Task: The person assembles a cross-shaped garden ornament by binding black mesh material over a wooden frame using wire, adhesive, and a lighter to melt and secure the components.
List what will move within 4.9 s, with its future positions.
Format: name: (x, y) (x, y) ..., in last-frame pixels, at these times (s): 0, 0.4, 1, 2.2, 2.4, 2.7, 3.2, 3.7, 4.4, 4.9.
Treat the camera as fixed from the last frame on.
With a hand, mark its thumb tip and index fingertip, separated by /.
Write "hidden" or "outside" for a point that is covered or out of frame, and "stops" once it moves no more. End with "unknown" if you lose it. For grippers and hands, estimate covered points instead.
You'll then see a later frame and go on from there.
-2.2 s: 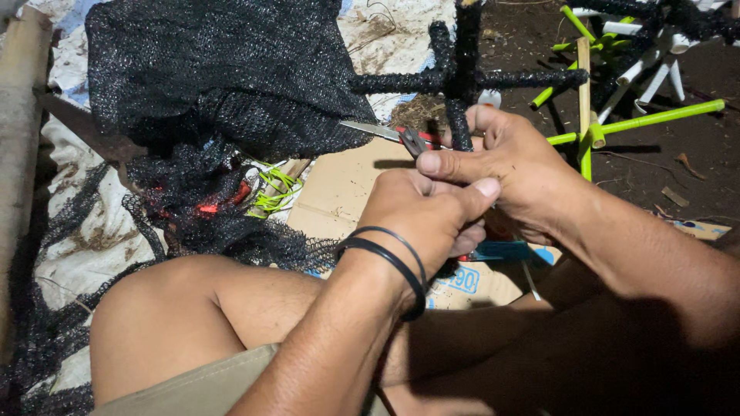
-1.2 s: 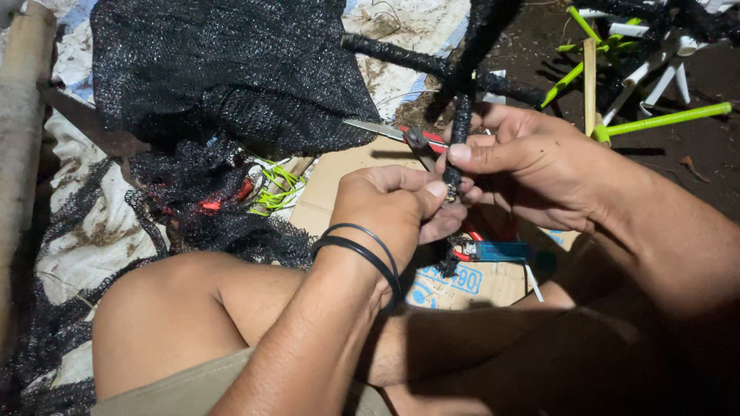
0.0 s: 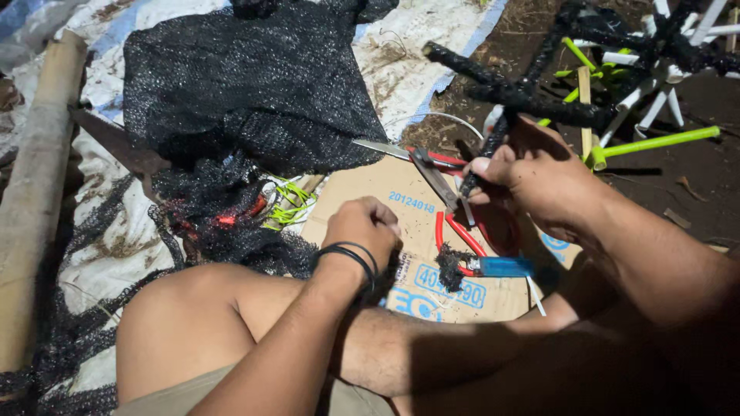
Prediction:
mesh-wrapped wooden cross frame: (517, 99) (513, 102) (512, 110) (529, 107) (529, 107) (527, 109) (525, 118) (498, 112) (468, 150) (497, 168)
strip of black mesh: (283, 252) (297, 232) (321, 196) (325, 233) (318, 233) (321, 233) (333, 232) (298, 231) (312, 246) (338, 200)
left hand: (390, 230)/(391, 226) (323, 282)/(327, 264) (340, 124)/(338, 121) (436, 174)/(433, 152) (427, 166)/(427, 150) (436, 173)/(435, 153) (444, 153)/(431, 149) (407, 149)/(407, 154) (375, 136)/(379, 132) (402, 120)/(409, 115)
right hand: (486, 157)/(491, 145) (477, 169)/(482, 157) (476, 161)/(474, 159) (478, 143)/(468, 142) (478, 141)/(467, 144) (476, 139)/(464, 140) (474, 143)/(467, 150) (452, 159)/(457, 142) (583, 136)/(554, 150) (541, 141)/(535, 157)

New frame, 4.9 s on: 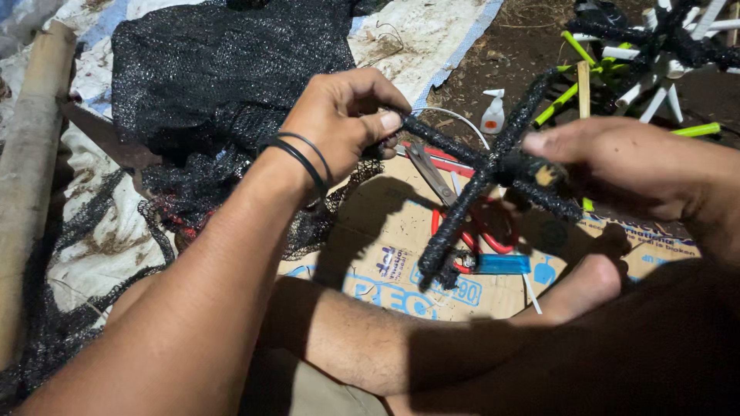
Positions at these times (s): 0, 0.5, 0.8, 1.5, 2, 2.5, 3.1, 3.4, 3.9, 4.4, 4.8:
mesh-wrapped wooden cross frame: (494, 168) (478, 160) (486, 148) (488, 99) (488, 131) (491, 143) (510, 134) (505, 128) (516, 140) (530, 138) (515, 138)
strip of black mesh: (335, 199) (327, 182) (322, 179) (286, 205) (305, 209) (305, 214) (306, 219) (312, 220) (337, 186) (347, 161) (361, 179)
left hand: (399, 119)/(407, 114) (382, 106)/(391, 97) (385, 93)/(392, 81) (377, 14)/(360, 24) (396, 4)/(374, 47) (386, 35)/(384, 45) (380, 37)/(383, 55) (386, 46)/(388, 74) (407, 15)/(413, 36) (386, 29)/(402, 16) (405, 42)/(407, 64)
right hand: (537, 140)/(532, 157) (504, 167)/(519, 185) (509, 157)/(523, 180) (534, 120)/(534, 152) (518, 172)/(523, 148) (541, 190)/(507, 206) (530, 189)/(547, 170) (526, 183)/(535, 168) (556, 163)/(549, 222) (572, 159)/(607, 203) (565, 166)/(567, 181)

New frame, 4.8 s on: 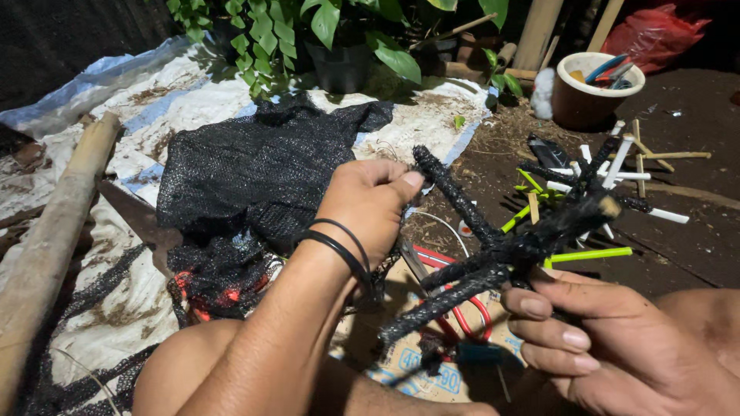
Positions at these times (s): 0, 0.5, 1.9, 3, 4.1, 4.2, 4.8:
mesh-wrapped wooden cross frame: (504, 257) (499, 255) (516, 277) (504, 304) (548, 263) (543, 264) (550, 329)
strip of black mesh: (379, 277) (361, 301) (371, 286) (348, 284) (379, 287) (376, 286) (378, 278)
left hand: (422, 178)/(421, 191) (437, 175)/(428, 204) (435, 187)/(418, 218) (420, 207)/(416, 221) (450, 189)/(423, 222) (446, 190)/(424, 213) (454, 191)/(435, 208)
right hand: (543, 281)/(545, 294) (533, 291)/(528, 274) (561, 327)/(532, 333) (566, 326)/(523, 326) (576, 309)/(583, 293) (571, 328)/(580, 292) (576, 363)/(549, 358)

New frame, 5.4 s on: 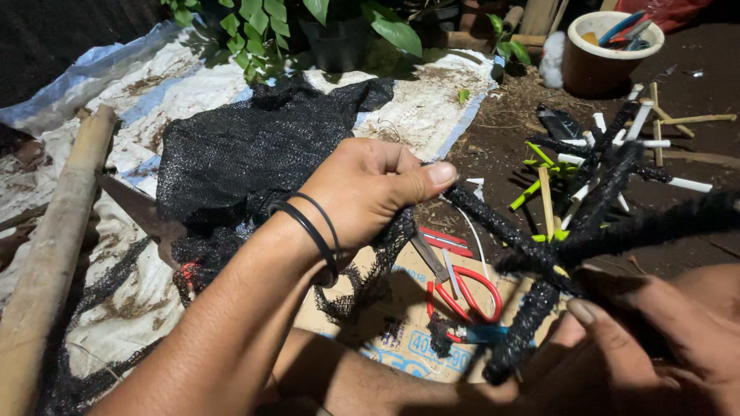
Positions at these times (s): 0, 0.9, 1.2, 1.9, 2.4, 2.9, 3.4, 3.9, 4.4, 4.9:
mesh-wrapped wooden cross frame: (555, 263) (518, 248) (511, 251) (420, 265) (346, 302) (340, 317) (340, 332) (341, 343) (315, 303) (307, 292)
strip of black mesh: (376, 272) (379, 242) (394, 243) (393, 210) (400, 214) (418, 209) (403, 231) (401, 298) (409, 267) (402, 265)
left hand: (450, 176)/(420, 203) (417, 169)/(415, 164) (413, 173)/(414, 164) (368, 146)/(357, 119) (375, 171)/(368, 140) (398, 203)/(388, 188) (388, 225)/(375, 231) (391, 235)/(380, 257) (360, 192)/(343, 217) (348, 179)/(340, 203)
right hand: (579, 304)/(580, 285) (531, 292)/(532, 275) (538, 301)/(551, 274) (518, 267)/(522, 266) (451, 212)/(444, 163) (422, 219)/(423, 224) (414, 233)/(423, 234) (414, 246)/(420, 246) (456, 309)/(472, 284) (440, 291)/(477, 263)

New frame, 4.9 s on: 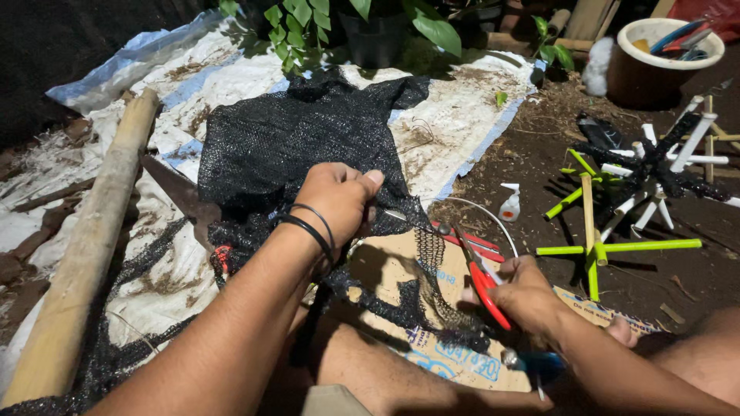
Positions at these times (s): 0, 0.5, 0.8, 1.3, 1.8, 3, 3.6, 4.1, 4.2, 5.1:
mesh-wrapped wooden cross frame: (335, 283) (333, 275) (351, 276) (372, 296) (360, 292) (336, 313) (339, 318) (336, 313) (334, 308) (367, 311)
strip of black mesh: (428, 263) (426, 258) (424, 205) (422, 200) hidden (428, 303) stops
red-handled scissors: (480, 277) (525, 269) hidden hidden (458, 213) (512, 280) (506, 274) stops
blue lighter: (538, 362) (538, 362) (538, 362) (538, 362) (538, 362) hidden hidden (496, 275) (534, 260) (467, 247)
translucent hot glue stick: (491, 273) (491, 273) hidden hidden hidden hidden hidden hidden hidden (487, 177)
left hand: (382, 173)/(372, 197) (373, 166)/(365, 189) (399, 160)/(387, 186) (425, 176)/(405, 201) (414, 169)/(400, 197) (383, 193)/(381, 211) (377, 198)/(374, 214) (379, 194)/(378, 210) (374, 186)/(374, 206) (420, 183)/(429, 199)
right hand: (464, 293)/(503, 267) (505, 269)/(498, 268) (526, 228)/(430, 260) (509, 164)/(419, 238) (485, 192)/(438, 241) (530, 351)/(525, 329) (481, 290)/(497, 272) (502, 296)/(516, 276) (546, 285)/(555, 277) (485, 173)/(494, 181)

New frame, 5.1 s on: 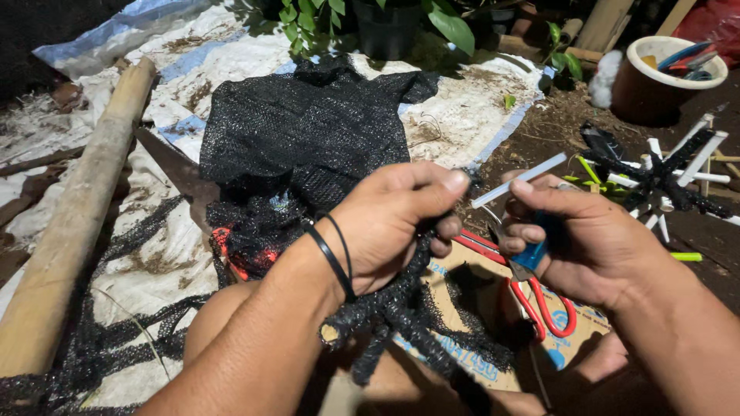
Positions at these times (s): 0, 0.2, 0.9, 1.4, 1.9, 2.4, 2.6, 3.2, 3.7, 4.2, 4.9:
mesh-wrapped wooden cross frame: (391, 305) (388, 314) (396, 304) (398, 306) (397, 307) (397, 309) (397, 310) (398, 309) (398, 309) (398, 309) (405, 281)
blue lighter: (532, 248) (520, 245) (528, 216) (529, 207) (527, 211) (527, 214) (527, 214) (527, 215) (526, 215) (541, 212) (589, 191)
translucent hot glue stick: (519, 180) (508, 173) (483, 168) (488, 167) (487, 170) (488, 172) (487, 174) (487, 174) (489, 174) (488, 173) (570, 147)
left hand: (459, 180)/(463, 196) (472, 194)/(474, 210) (444, 173)/(456, 192) (443, 170)/(460, 187) (445, 171)/(462, 185) (445, 175)/(461, 188) (446, 178)/(461, 190) (445, 176)/(462, 190) (448, 178)/(463, 191) (448, 177)/(463, 195) (413, 144)/(426, 161)
right hand: (520, 176)/(527, 185) (504, 194)/(501, 193) (515, 186)/(519, 164) (520, 178)/(533, 166) (517, 183)/(531, 173) (512, 185)/(527, 175) (514, 183)/(530, 174) (513, 185)/(528, 177) (513, 187)/(527, 179) (501, 203)/(511, 155) (560, 149)/(556, 148)

